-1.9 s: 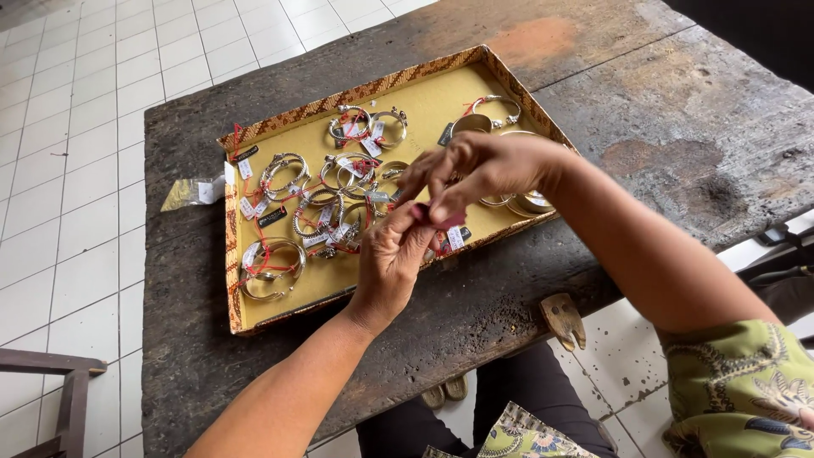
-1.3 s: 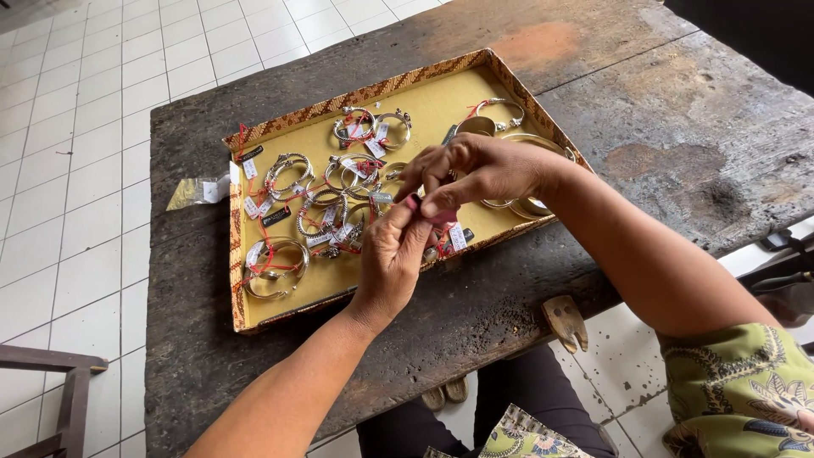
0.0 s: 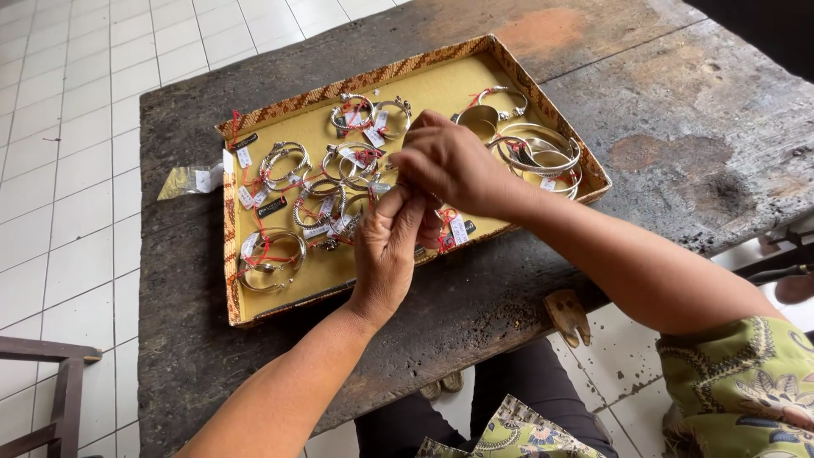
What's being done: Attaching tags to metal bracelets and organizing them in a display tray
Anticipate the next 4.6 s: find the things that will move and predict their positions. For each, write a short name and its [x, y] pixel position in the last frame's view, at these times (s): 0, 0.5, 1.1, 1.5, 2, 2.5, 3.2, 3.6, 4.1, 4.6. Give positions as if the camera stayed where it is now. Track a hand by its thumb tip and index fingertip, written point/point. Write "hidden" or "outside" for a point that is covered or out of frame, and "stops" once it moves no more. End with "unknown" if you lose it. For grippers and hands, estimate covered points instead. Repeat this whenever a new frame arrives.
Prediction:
maroon polishing cloth: [432, 200] [437, 189] [443, 175] [447, 166] [449, 168] [453, 173] [443, 172] stops
right hand: [397, 164]/[413, 184] [392, 167]/[413, 193] [387, 174]/[416, 188] [411, 112]/[436, 162] [400, 117]/[418, 164] [411, 127]/[423, 170] [415, 140]/[405, 164] [409, 126]/[395, 153] [417, 126]/[407, 154] [419, 125]/[421, 150]

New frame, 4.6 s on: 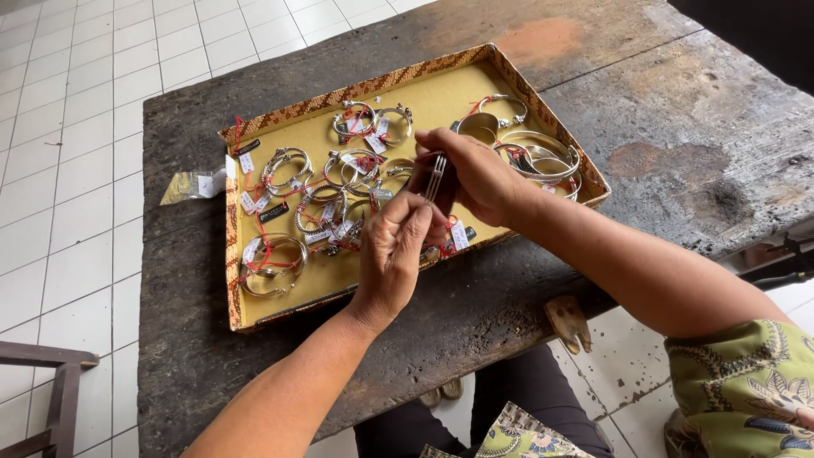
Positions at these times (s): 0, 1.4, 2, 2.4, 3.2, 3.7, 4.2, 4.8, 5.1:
silver multi-band bracelet: [434, 183] [427, 184] [422, 186] [420, 185] [427, 184] [427, 191] [427, 199] [419, 169] [417, 166]
maroon polishing cloth: [438, 181] [426, 161] [424, 169] [427, 174] [435, 175] hidden hidden [447, 181] [443, 182]
left hand: [425, 203]/[443, 222] [414, 200]/[424, 185] [406, 201]/[422, 213] [409, 196]/[422, 208] [414, 199]/[429, 217] [426, 209]/[444, 230] [427, 208]/[443, 228] [396, 192]/[419, 204] [398, 195]/[419, 208]
right hand: [420, 134]/[422, 159] [409, 135]/[440, 176] [395, 174]/[411, 188] [407, 136]/[427, 186] [409, 130]/[440, 180] [403, 188]/[427, 210] [414, 166]/[434, 200] [428, 127]/[410, 163] [430, 161]/[417, 154]

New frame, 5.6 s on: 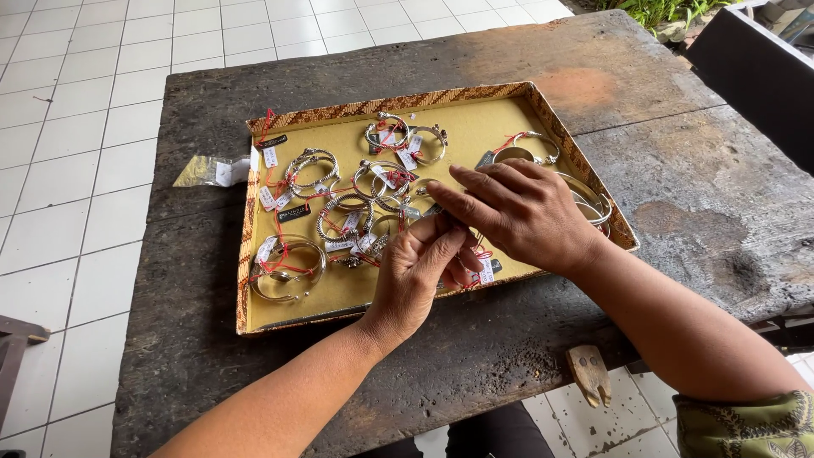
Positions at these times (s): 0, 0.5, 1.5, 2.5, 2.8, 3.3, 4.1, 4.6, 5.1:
silver multi-band bracelet: [473, 203] [486, 215] [472, 250] [451, 216] [451, 216] [460, 236] [479, 240] [442, 223] [459, 227]
maroon polishing cloth: [477, 202] [470, 191] [458, 217] [474, 198] [458, 213] [472, 207] [452, 229] [449, 203] [442, 215]
left hand: [462, 229]/[473, 247] [480, 242]/[491, 264] [467, 235]/[470, 205] [439, 215]/[449, 183] [445, 222]/[446, 185] [459, 226]/[461, 216] [492, 281]/[474, 211] [438, 210]/[447, 190] [466, 237]/[460, 197]
right hand: [460, 202]/[432, 186] [447, 196]/[451, 217] [458, 208]/[441, 189] [477, 187]/[451, 181] [459, 212]/[452, 190] [458, 201]/[455, 193] [446, 227]/[464, 210] [441, 228]/[451, 181] [452, 205]/[465, 205]

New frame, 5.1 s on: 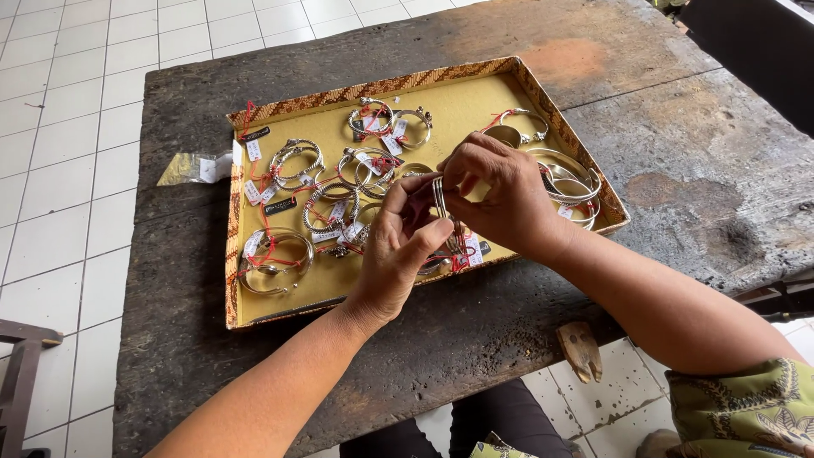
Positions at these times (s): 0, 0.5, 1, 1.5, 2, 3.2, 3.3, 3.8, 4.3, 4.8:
silver multi-band bracelet: [443, 210] [439, 202] [436, 205] [402, 177] [438, 205] [430, 218] [427, 214] [423, 212] [420, 234] [433, 226]
maroon polishing cloth: [426, 198] [423, 192] [438, 179] [399, 192] [401, 206] [435, 204] [430, 204] [435, 198] [422, 225] [435, 208]
left hand: [449, 220]/[443, 179] [442, 213]/[440, 170] [437, 223]/[439, 169] [417, 214]/[409, 143] [446, 241]/[433, 153] [409, 194]/[443, 184] [404, 189]/[430, 161] [416, 211]/[435, 162] [412, 185]/[454, 209] [428, 206]/[454, 192]
right hand: [435, 188]/[448, 188] [445, 170]/[439, 177] [454, 163]/[447, 177] [446, 179]/[418, 188] [426, 218]/[428, 219] [438, 177]/[441, 180] [442, 177]/[452, 181] [439, 173]/[468, 192] [425, 188]/[426, 188] [429, 186]/[433, 183]

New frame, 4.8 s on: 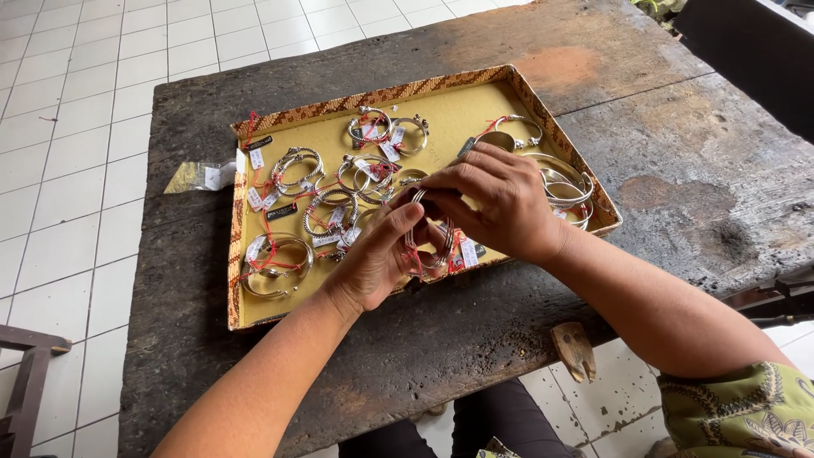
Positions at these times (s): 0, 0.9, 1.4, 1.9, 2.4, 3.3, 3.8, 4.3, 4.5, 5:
silver multi-band bracelet: [426, 229] [442, 215] [446, 208] [440, 209] [440, 220] [426, 211] [444, 218] [433, 205] [436, 205] [444, 213]
maroon polishing cloth: [426, 211] [417, 215] [426, 198] [418, 206] [418, 221] [428, 184] [432, 176] [429, 179] [436, 180] [427, 192]
left hand: [420, 210]/[447, 195] [468, 247]/[438, 173] [453, 234]/[418, 155] [459, 243]/[446, 187] [465, 250]/[433, 188] [452, 244]/[431, 170] [468, 257]/[442, 186] [445, 230]/[424, 164] [446, 229]/[439, 176] [468, 251]/[430, 168]
right hand: [420, 190]/[424, 186] [418, 199]/[427, 193] [446, 166]/[431, 166] [434, 173]/[441, 171] [425, 194]/[435, 193] [425, 192]/[438, 187] [425, 183]/[443, 175] [428, 176]/[436, 172] [430, 175]/[435, 169] [409, 188]/[425, 183]

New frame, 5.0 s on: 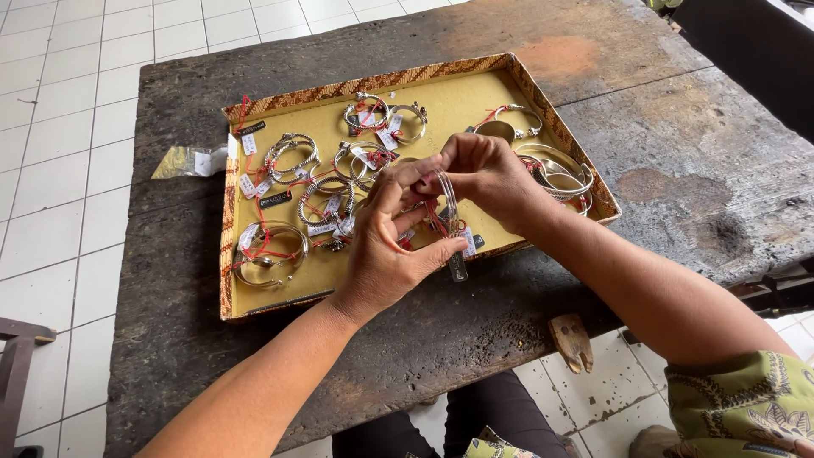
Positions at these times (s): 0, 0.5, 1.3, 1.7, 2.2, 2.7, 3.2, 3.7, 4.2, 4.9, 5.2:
silver multi-band bracelet: [448, 206] [442, 198] [444, 209] [461, 223] [454, 218] [435, 204] [432, 203] [429, 215] [434, 191] [450, 201] [446, 199]
maroon polishing cloth: [429, 184] [429, 185] [427, 185] [428, 194] [429, 206] [442, 173] [438, 181] [428, 191] [442, 194] [428, 208] [429, 208]
left hand: [471, 245]/[435, 159] [466, 234]/[438, 167] [473, 241]/[436, 168] [474, 251]/[455, 182] [473, 246]/[442, 174] [459, 224]/[437, 193] [438, 205]/[438, 174] [439, 199]/[452, 187] [451, 219]/[439, 152] [472, 240]/[447, 159] [466, 235]/[438, 161]
right hand: [411, 180]/[427, 175] [427, 180]/[446, 165] [429, 184]/[440, 174] [417, 224]/[424, 215] [424, 211]/[440, 197] [436, 174]/[445, 173] [423, 176]/[432, 173] [434, 184]/[429, 188] [438, 169]/[437, 170] [439, 176]/[450, 181] [430, 175]/[445, 168]

